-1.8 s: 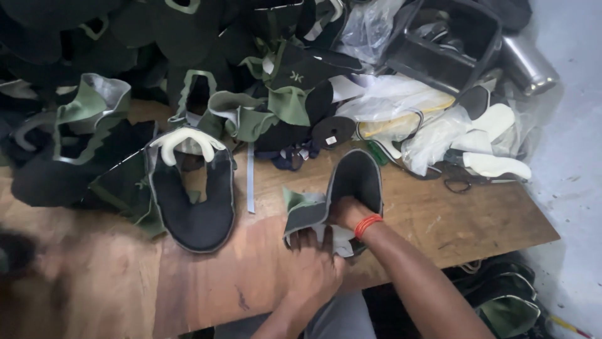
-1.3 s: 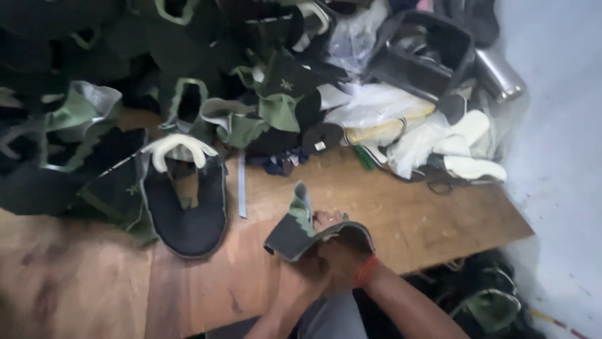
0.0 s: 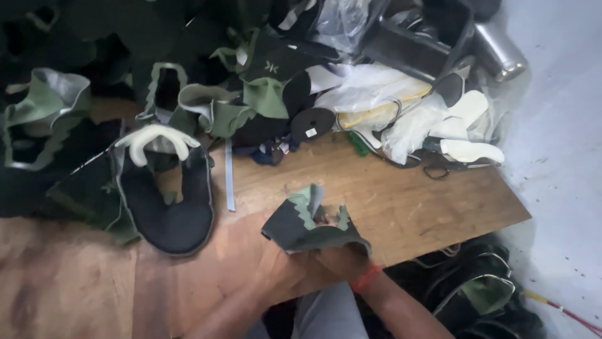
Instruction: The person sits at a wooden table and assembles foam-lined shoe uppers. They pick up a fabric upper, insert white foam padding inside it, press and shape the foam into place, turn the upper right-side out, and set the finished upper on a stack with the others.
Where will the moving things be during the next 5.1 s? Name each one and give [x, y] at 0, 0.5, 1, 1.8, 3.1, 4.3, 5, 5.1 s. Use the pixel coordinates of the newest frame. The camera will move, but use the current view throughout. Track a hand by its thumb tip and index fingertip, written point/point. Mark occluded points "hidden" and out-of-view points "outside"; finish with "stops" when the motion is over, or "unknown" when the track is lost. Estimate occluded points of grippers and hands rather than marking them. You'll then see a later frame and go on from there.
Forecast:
black and green shoe upper: [312, 228] [296, 200] [294, 209] [313, 211] [316, 217] [318, 224] [333, 209] [296, 207]
left hand: [315, 246]/[321, 231] [283, 224]/[288, 217] [293, 256]/[292, 226] [312, 225]/[308, 217] [307, 240]/[312, 227] [298, 278]/[300, 267] [322, 247]/[326, 241] [298, 235]/[303, 226]
right hand: [309, 243]/[304, 229] [322, 253]/[307, 234] [311, 251]/[303, 231] [329, 239]/[324, 225] [330, 246]/[321, 225] [323, 249]/[324, 226] [306, 249]/[305, 225] [307, 250]/[308, 225]

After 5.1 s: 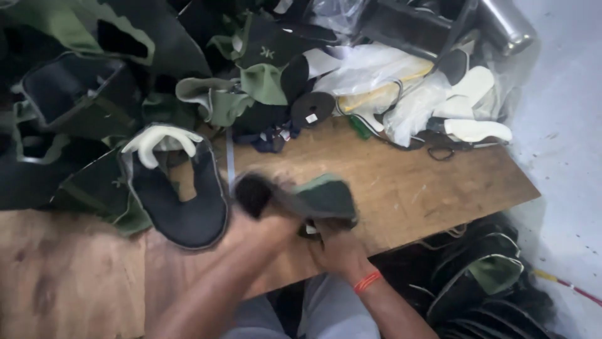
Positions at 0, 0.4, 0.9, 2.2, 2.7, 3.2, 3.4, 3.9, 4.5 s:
black and green shoe upper: [301, 201] [282, 215] [293, 217] [300, 215] [289, 214] [295, 224] [295, 230] [297, 227] [295, 223]
left hand: [304, 227]/[309, 219] [290, 220]/[296, 205] [307, 241]/[307, 232] [313, 222]/[317, 206] [306, 210]/[307, 197] [297, 227]/[300, 214] [295, 236]/[295, 211] [298, 250]/[304, 225] [314, 272]/[314, 259]
right hand: [311, 241]/[312, 217] [318, 236]/[316, 220] [319, 218]/[320, 213] [323, 236]/[320, 225] [331, 228]/[325, 215] [319, 256]/[325, 235] [310, 264]/[317, 230] [327, 248]/[322, 232] [308, 240]/[301, 222]

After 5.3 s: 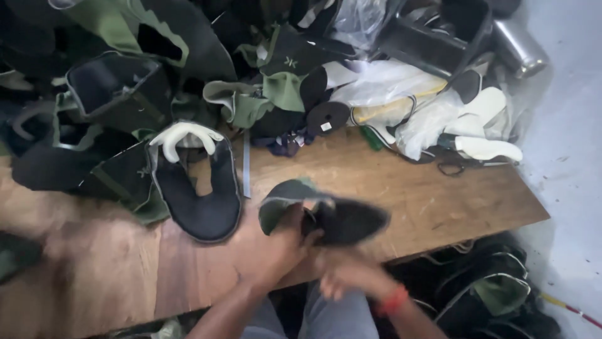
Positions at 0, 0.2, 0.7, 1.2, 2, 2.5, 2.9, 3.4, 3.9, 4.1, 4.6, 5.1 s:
black and green shoe upper: [322, 215] [312, 217] [336, 215] [346, 214] [347, 216] [348, 213] [352, 212] [345, 217] [349, 219] [346, 218] [414, 225] [501, 313]
left hand: [316, 231]/[300, 199] [301, 234]/[299, 219] [303, 226]/[299, 210] [310, 217]/[311, 211] [316, 229]/[316, 219] [312, 246]/[318, 227] [325, 261]/[326, 239] [338, 263]/[334, 228] [330, 274]/[328, 256] [329, 278]/[322, 268] [337, 284]/[342, 257] [335, 268]/[338, 251]
right hand: [322, 265]/[318, 270] [311, 254]/[300, 231] [331, 226]/[320, 208] [313, 220]/[320, 206] [331, 222]/[331, 207] [345, 221]/[340, 212] [351, 226]/[341, 206] [348, 259]/[335, 252] [323, 242]/[314, 225] [320, 260]/[308, 233] [452, 221]/[451, 209] [522, 327]/[522, 335]

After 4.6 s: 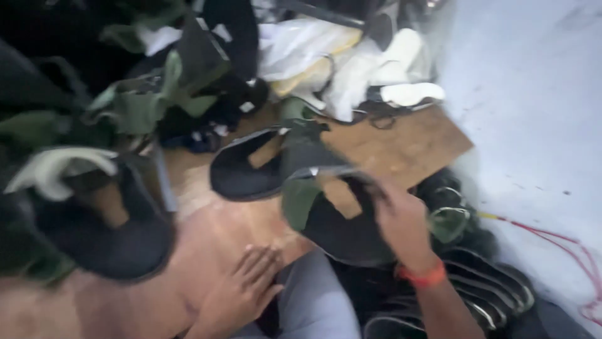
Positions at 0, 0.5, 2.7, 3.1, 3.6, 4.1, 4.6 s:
black and green shoe upper: [339, 207] [442, 245] [407, 261] stops
black and green shoe upper: [259, 160] [259, 160] [237, 226] [234, 200] [262, 179] [258, 192] [265, 193]
left hand: [281, 287]/[279, 257] [275, 270]/[273, 251] unknown
right hand: [376, 190]/[374, 176] [460, 253]/[461, 258] [286, 216]/[268, 201] [224, 265]/[213, 255] [275, 204]/[276, 187] [266, 214]/[271, 198] [273, 204]/[278, 200]

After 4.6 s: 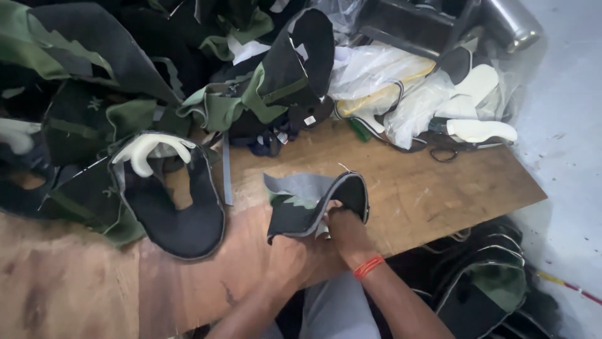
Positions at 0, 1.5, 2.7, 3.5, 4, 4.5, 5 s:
black and green shoe upper: [317, 204] [324, 211] [320, 189] [305, 206] [312, 204] [311, 220] [304, 218]
left hand: [320, 236]/[317, 225] [342, 236]/[329, 203] [293, 218]/[300, 208] [306, 242]/[303, 213] [317, 209]/[312, 201] [287, 274]/[307, 240] [298, 241]/[305, 225]
right hand: [325, 217]/[330, 214] [323, 228]/[317, 208] [325, 250]/[322, 238] [329, 240]/[321, 228] [333, 243]/[324, 228] [330, 246]/[319, 225] [327, 252]/[316, 231]

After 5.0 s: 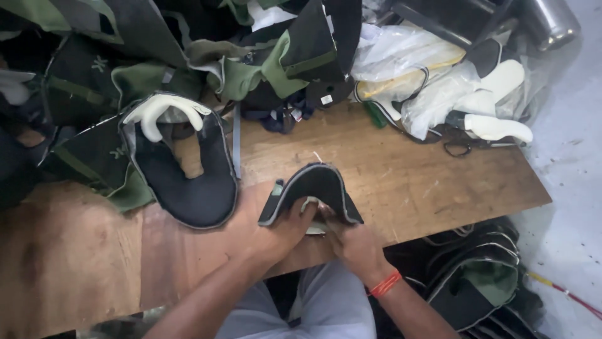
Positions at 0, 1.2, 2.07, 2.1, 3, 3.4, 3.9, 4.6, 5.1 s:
black and green shoe upper: [310, 196] [321, 202] [343, 196] [337, 195] [273, 192] [275, 181] [276, 188] [277, 196] [283, 196]
left hand: [301, 218]/[310, 203] [302, 251]/[305, 240] [338, 284]/[332, 280] [339, 262]/[333, 248] [287, 191]/[296, 179] [295, 186]/[296, 180] [291, 194]/[302, 182] [288, 202]/[296, 191] [306, 207]/[310, 187]
right hand: [331, 232]/[321, 210] [345, 223]/[336, 204] [309, 224]/[314, 191] [309, 225]/[313, 195] [307, 201]/[316, 201] [319, 203]/[316, 197] [321, 209]/[324, 208] [317, 212]/[317, 194] [321, 206]/[318, 195]

